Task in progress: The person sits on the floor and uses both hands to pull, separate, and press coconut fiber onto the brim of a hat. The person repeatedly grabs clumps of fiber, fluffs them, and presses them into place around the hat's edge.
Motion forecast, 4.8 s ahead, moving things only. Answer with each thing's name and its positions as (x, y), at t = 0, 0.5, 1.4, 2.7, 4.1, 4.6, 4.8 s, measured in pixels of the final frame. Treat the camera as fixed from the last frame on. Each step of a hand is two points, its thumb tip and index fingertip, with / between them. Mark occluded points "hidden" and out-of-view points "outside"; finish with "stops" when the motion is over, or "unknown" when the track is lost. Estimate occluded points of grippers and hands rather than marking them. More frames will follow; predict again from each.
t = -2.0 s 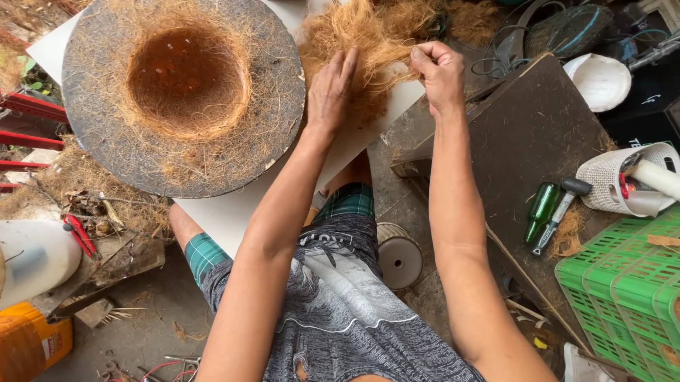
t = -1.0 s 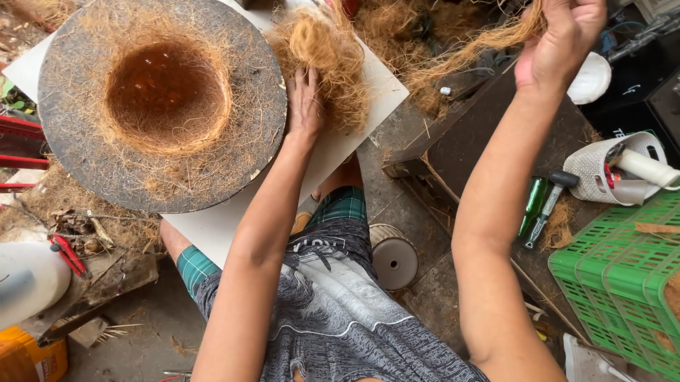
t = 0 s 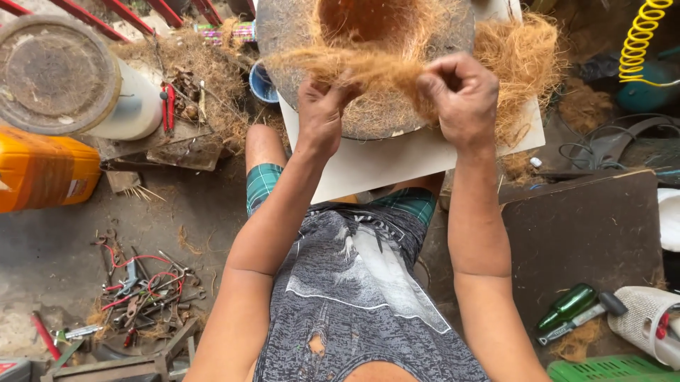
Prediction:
clump of brown coconut fiber: (367, 70) (327, 59) (286, 47) (269, 109) (244, 113) (322, 124) (322, 123)
left hand: (360, 85)/(355, 93) (324, 58)/(322, 54) (280, 45)/(269, 47) (298, 118)/(285, 104) (276, 128)/(256, 111) (346, 141)/(341, 131) (342, 136)/(339, 135)
right hand: (416, 78)/(426, 78) (390, 127)/(388, 91) (371, 108)/(389, 93) (345, 108)/(330, 112) (433, 158)/(434, 136) (381, 116)/(381, 109) (374, 95)/(379, 98)

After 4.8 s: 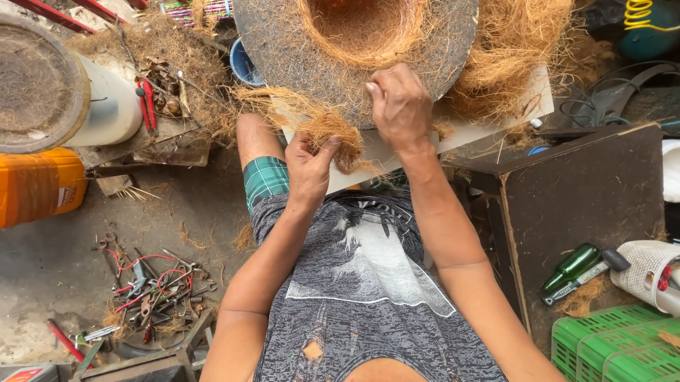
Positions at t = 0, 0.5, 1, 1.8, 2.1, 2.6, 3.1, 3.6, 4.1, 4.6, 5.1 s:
clump of brown coconut fiber: (317, 124) (320, 126) (372, 128) (375, 97) (365, 83) (364, 82) (364, 81) (351, 82) (342, 87) (351, 95) (453, 101)
left hand: (340, 136)/(336, 134) (342, 144)/(335, 133) (395, 164)/(393, 161) (343, 118)/(329, 94) (368, 117)/(347, 74) (370, 114)/(347, 78) (356, 106)/(330, 74) (347, 92)/(328, 65) (318, 75)/(316, 61) (311, 76)/(301, 67) (206, 57)/(202, 58)
right hand: (370, 82)/(375, 84) (440, 122)/(440, 115) (475, 160)/(475, 149) (410, 102)/(414, 102) (378, 101)/(387, 96) (379, 92)/(387, 90) (400, 92)/(398, 64) (363, 111)/(363, 70) (357, 94)/(361, 93) (368, 107)/(360, 107) (451, 82)/(450, 79)

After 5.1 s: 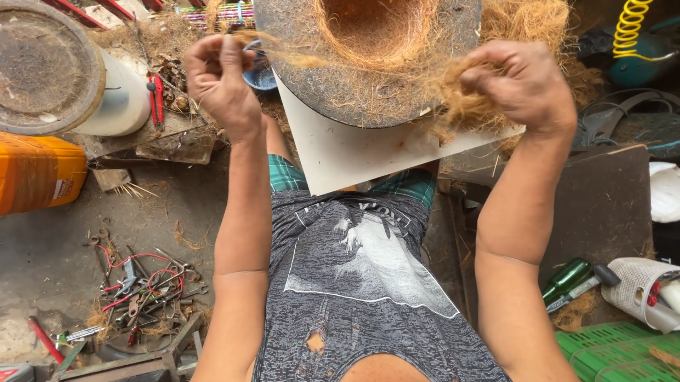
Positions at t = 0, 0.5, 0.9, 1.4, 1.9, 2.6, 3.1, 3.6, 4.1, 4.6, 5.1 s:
clump of brown coconut fiber: (459, 93) (546, 102) (435, 103) (401, 86) (392, 83) (394, 89) (386, 101) (390, 71) (396, 54) (391, 59) (397, 58)
left hand: (228, 42)/(224, 43) (340, 150)/(341, 148) (353, 152)/(354, 135) (385, 105)/(376, 71) (361, 84)/(356, 91) (367, 88)/(370, 88) (377, 92)/(380, 85) (349, 61)/(361, 69) (384, 70)/(386, 52) (383, 71)/(382, 48) (394, 88)/(402, 38)
right hand: (457, 77)/(455, 74) (613, 60)/(611, 40) (463, 77)/(470, 70) (418, 72)/(421, 66) (395, 95)/(405, 80) (423, 89)/(424, 99) (397, 97)/(388, 78) (428, 72)/(406, 61) (407, 59)/(404, 52) (401, 62)/(405, 69) (414, 58)/(416, 58)

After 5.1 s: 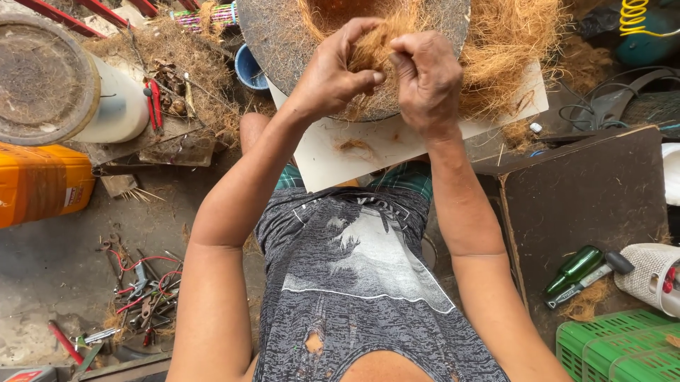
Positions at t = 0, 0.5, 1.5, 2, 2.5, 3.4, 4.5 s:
clump of brown coconut fiber: (380, 49) (384, 65) (394, 75) (378, 72) (393, 73) (384, 72) (345, 78)
left hand: (380, 79)/(385, 27) (366, 89)/(370, 70) (384, 68)/(387, 80) (347, 65)/(358, 69) (377, 84)/(373, 86) (347, 80)/(339, 66) (320, 62)/(315, 34)
right hand: (397, 48)/(400, 47) (563, 8)/(558, 21) (425, 53)/(426, 64) (653, 128)/(657, 111) (388, 80)/(390, 81) (402, 56)/(400, 63) (371, 55)/(369, 46)

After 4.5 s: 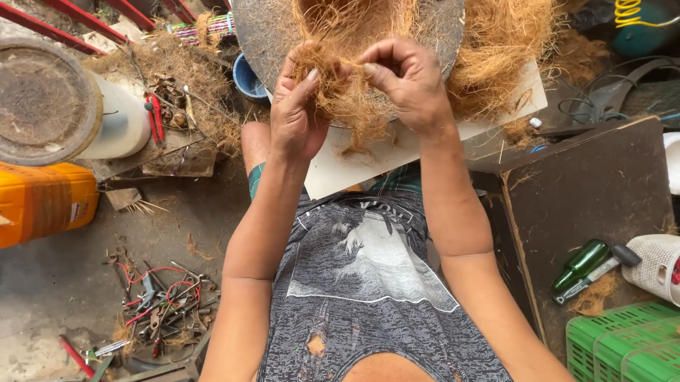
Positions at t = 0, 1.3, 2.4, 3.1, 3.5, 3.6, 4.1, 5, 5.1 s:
clump of brown coconut fiber: (342, 87) (362, 62) (377, 61) (402, 39) (358, 48) (356, 61) (373, 79) (392, 75) (392, 72)
left hand: (317, 72)/(311, 44) (366, 74)/(331, 35) (337, 48)/(320, 14) (214, 9)/outside (339, 32)/(338, 30) (338, 49)/(337, 45) (359, 110)/(365, 53) (388, 109)/(380, 47) (389, 112)/(378, 53)
right hand: (367, 63)/(365, 55) (385, 44)/(385, 60) (372, 81)/(375, 59) (396, 55)/(405, 31) (377, 24)/(372, 38) (378, 42)/(370, 47) (395, 73)/(384, 58) (428, 59)/(430, 50) (412, 61)/(417, 47)

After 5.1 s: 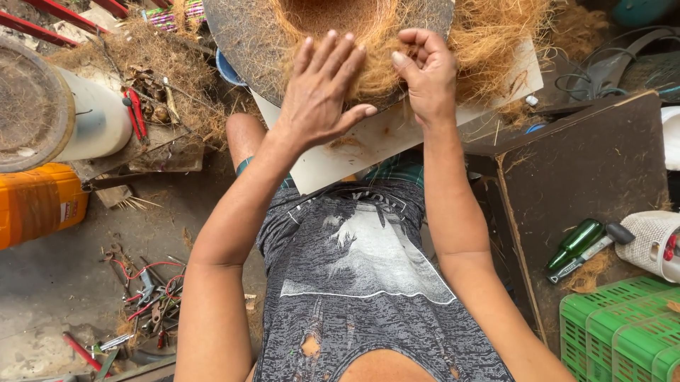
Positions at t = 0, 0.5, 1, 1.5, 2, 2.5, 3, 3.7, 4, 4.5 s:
clump of brown coconut fiber: (377, 66) (370, 59) (366, 68) (371, 61) (366, 59) (366, 50) (374, 59) (362, 65) (352, 63) (367, 60)
small tuft of coarse coconut fiber strands: hidden hidden hidden hidden hidden hidden (435, 103) (611, 128) (597, 130) (555, 138)
left hand: (375, 110)/(361, 45) (374, 111)/(356, 53) (375, 110)/(357, 52) (376, 111)/(356, 54) (352, 92)/(345, 83) (348, 76)/(348, 67) (364, 78)/(365, 43) (393, 99)/(414, 59) (451, 115)/(457, 109) (333, 80)/(371, 68)
right hand: (397, 52)/(403, 37) (404, 29)/(403, 13) (377, 49)/(379, 53) (438, 8)/(438, 7) (494, 51)/(491, 51) (363, 81)/(358, 75) (439, 101)/(445, 104) (614, 119)/(624, 128) (602, 125)/(621, 132) (562, 151)/(570, 138)

